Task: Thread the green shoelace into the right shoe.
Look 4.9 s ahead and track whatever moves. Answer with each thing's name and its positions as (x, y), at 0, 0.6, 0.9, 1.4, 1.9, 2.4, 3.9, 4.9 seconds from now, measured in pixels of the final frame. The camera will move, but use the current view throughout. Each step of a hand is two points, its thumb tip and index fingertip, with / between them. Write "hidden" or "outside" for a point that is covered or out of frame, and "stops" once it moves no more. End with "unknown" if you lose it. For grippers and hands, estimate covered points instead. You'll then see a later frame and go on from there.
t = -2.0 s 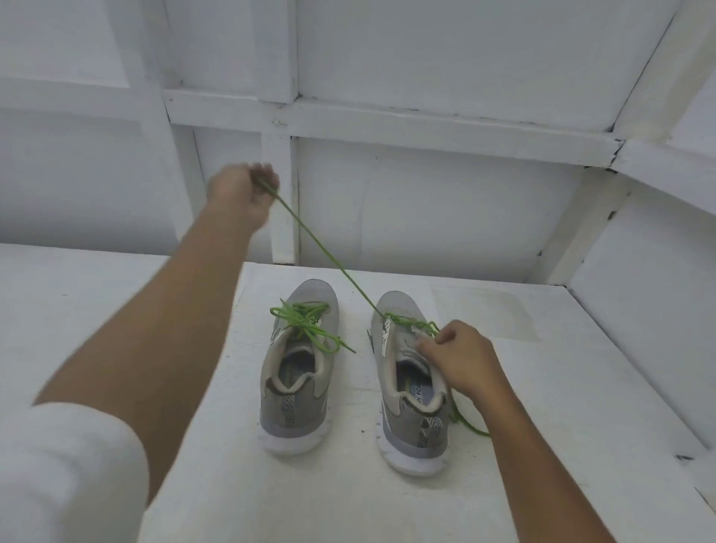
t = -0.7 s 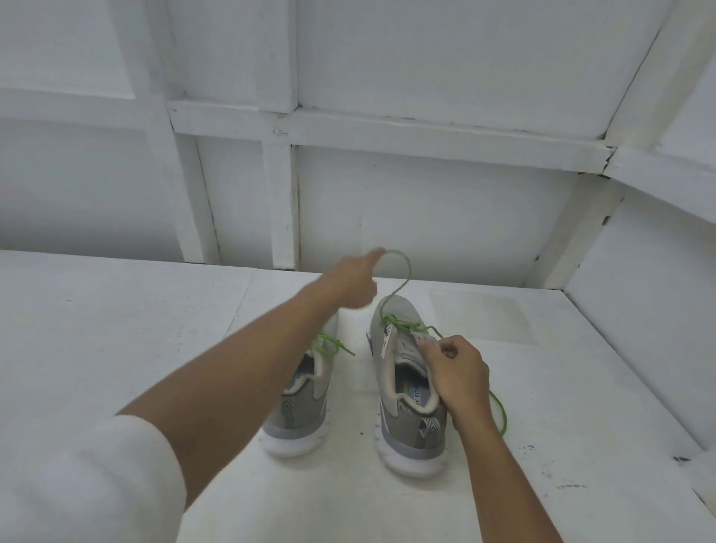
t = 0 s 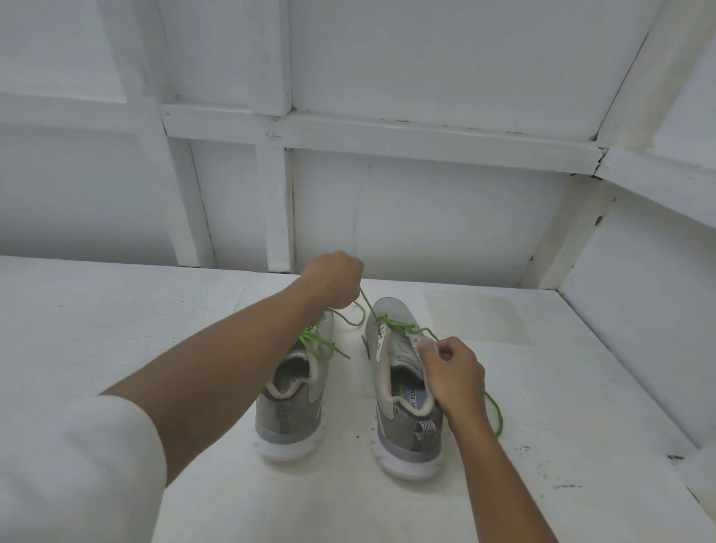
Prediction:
green shoelace: (388, 321) (393, 324) (394, 323) (379, 317) (382, 320) (376, 321) (449, 403) (447, 398)
left hand: (349, 277)/(350, 277) (370, 319)/(374, 315) (373, 318)/(371, 320) (345, 269)/(342, 281) (368, 275)/(358, 281) (374, 275)/(383, 293) (406, 326)/(400, 327) (411, 328)/(405, 321)
right hand: (426, 338)/(429, 354) (435, 339)/(435, 355) (421, 342)/(416, 347) (431, 348)/(426, 355) (424, 339)/(422, 343) (416, 334)/(423, 351) (435, 353)/(420, 341) (427, 344)/(423, 346)

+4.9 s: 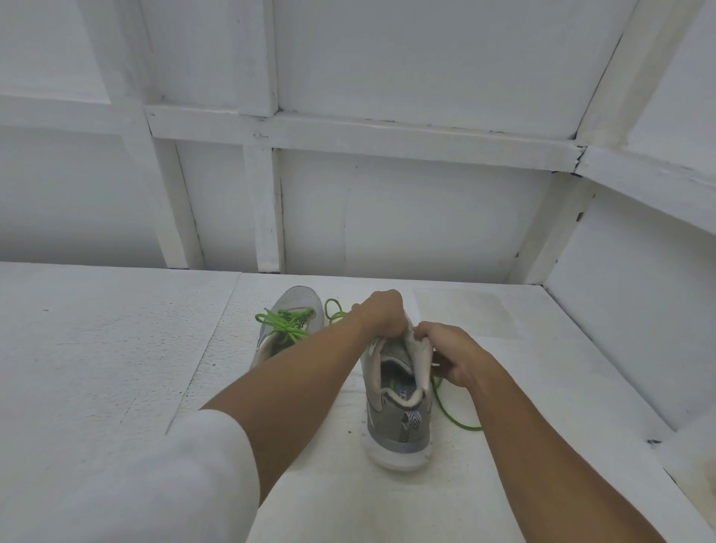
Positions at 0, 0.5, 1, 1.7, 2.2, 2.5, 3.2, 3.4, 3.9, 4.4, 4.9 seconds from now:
green shoelace: (436, 392) (415, 324) (416, 326) (410, 322) (417, 319) (423, 330) (427, 350) stops
left hand: (401, 324)/(394, 317) (376, 319)/(369, 330) (356, 321)/(363, 341) (356, 321)/(363, 337) (353, 326)/(363, 340) (355, 326)/(363, 336) (376, 315)/(378, 314) (380, 325)/(379, 324) (368, 322)/(371, 319) (365, 321)/(370, 319) (408, 314)/(380, 303)
right hand: (416, 339)/(413, 341) (478, 267)/(469, 261) (425, 299)/(421, 306) (406, 321)/(402, 320) (472, 247)/(463, 246) (414, 312)/(413, 313) (408, 328)/(402, 332) (406, 324)/(408, 338) (420, 326)/(420, 336) (421, 322)/(425, 330) (409, 326)/(403, 332)

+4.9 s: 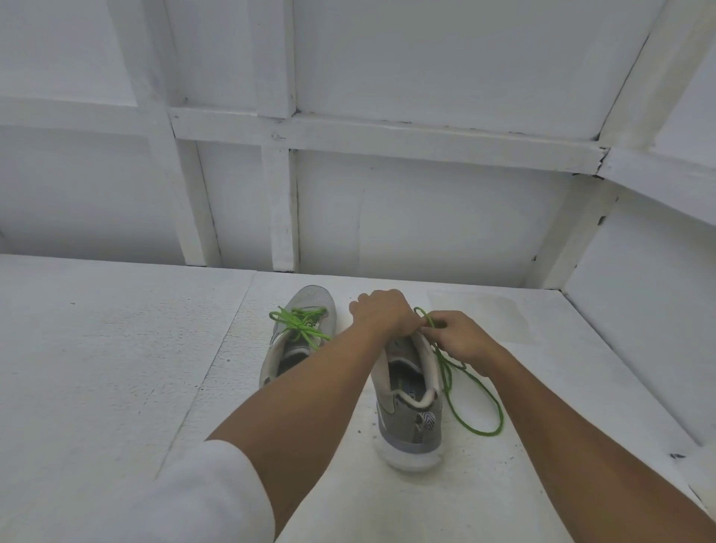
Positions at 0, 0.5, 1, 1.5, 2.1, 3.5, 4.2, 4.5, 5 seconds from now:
green shoelace: (440, 354) (436, 354) (439, 354) (438, 353) (439, 354) (446, 356) (436, 327) (439, 322) (442, 315)
left hand: (420, 316)/(393, 304) (399, 329)/(391, 328) (391, 321)/(389, 332) (403, 329)/(399, 327) (394, 323)/(394, 326) (414, 317)/(408, 308) (444, 286)/(441, 288) (429, 294)/(436, 303) (378, 245)/(381, 260)
right hand: (422, 328)/(415, 333) (423, 318)/(423, 337) (422, 324)/(423, 337) (417, 325)/(414, 328) (420, 316)/(429, 337) (451, 320)/(447, 330) (441, 294)/(446, 311) (454, 245)/(458, 264) (473, 217)/(474, 237)

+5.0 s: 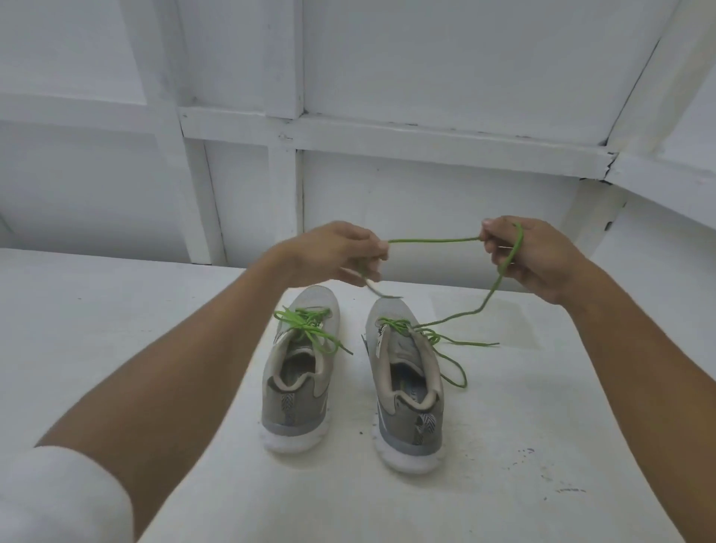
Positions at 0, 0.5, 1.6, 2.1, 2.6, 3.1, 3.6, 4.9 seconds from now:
green shoelace: (447, 318) (449, 327) (440, 338) (444, 369) (447, 375) (446, 379) (408, 329) (388, 321)
left hand: (384, 246)/(386, 261) (300, 259)/(312, 268) (408, 274)/(398, 268) (379, 327)/(383, 319) (369, 333)/(375, 335) (375, 326)/(384, 332) (368, 313)/(372, 312) (338, 243)/(338, 249)
right hand: (480, 220)/(481, 239) (491, 241)/(490, 261) (429, 272)/(426, 279) (401, 316)/(398, 320) (398, 325)/(395, 327) (389, 324)/(387, 329) (414, 341)/(428, 347) (420, 333)/(435, 355)

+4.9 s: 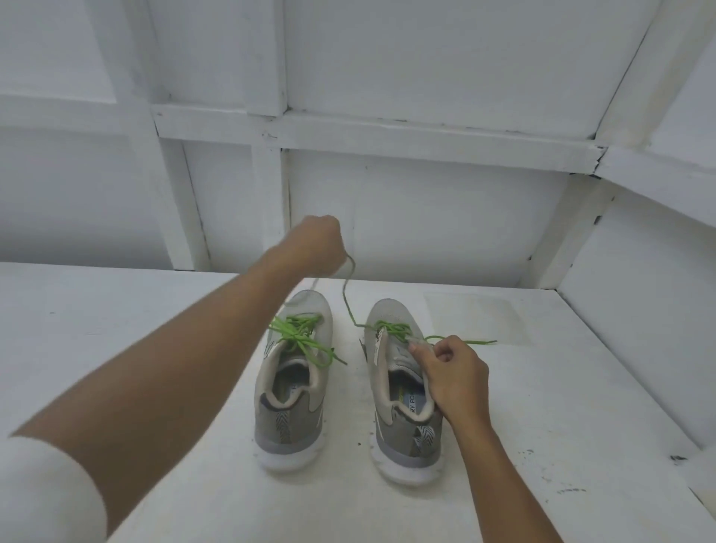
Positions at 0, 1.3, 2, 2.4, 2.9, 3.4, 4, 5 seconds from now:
green shoelace: (383, 326) (405, 334) (424, 338) (426, 338) (359, 321) (358, 321) (395, 331) (428, 331)
left hand: (328, 247)/(328, 253) (405, 322)/(410, 326) (403, 326)/(414, 331) (404, 327)/(414, 332) (404, 329)/(414, 332) (414, 331)/(414, 321) (392, 342)/(386, 340) (360, 340)/(370, 356)
right hand: (415, 338)/(431, 360) (424, 341)/(423, 353) (432, 348)/(426, 349) (432, 349)/(427, 350) (431, 349)/(426, 352) (425, 336)/(417, 349) (425, 336)/(416, 340) (509, 260)/(514, 260)

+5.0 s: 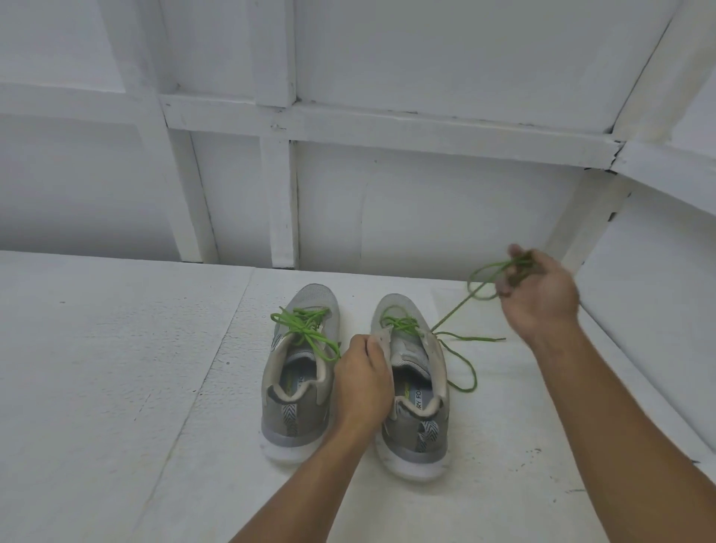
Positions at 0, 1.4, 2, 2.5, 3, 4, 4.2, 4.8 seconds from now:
green shoelace: (436, 327) (455, 356) (452, 354) (453, 353) (444, 340) (442, 345) (443, 342) (456, 385)
left hand: (368, 335)/(378, 351) (369, 336)/(376, 352) (370, 335)/(378, 353) (389, 325)/(386, 326) (432, 284)/(440, 272) (402, 287)/(406, 267) (401, 283)/(396, 271) (379, 326)/(386, 328)
right hand: (522, 256)/(527, 257) (487, 311)/(480, 336) (475, 338)/(465, 333) (452, 307)/(452, 310) (467, 280)/(465, 291) (420, 290)/(413, 283) (424, 288)/(421, 293) (402, 322)/(400, 326)

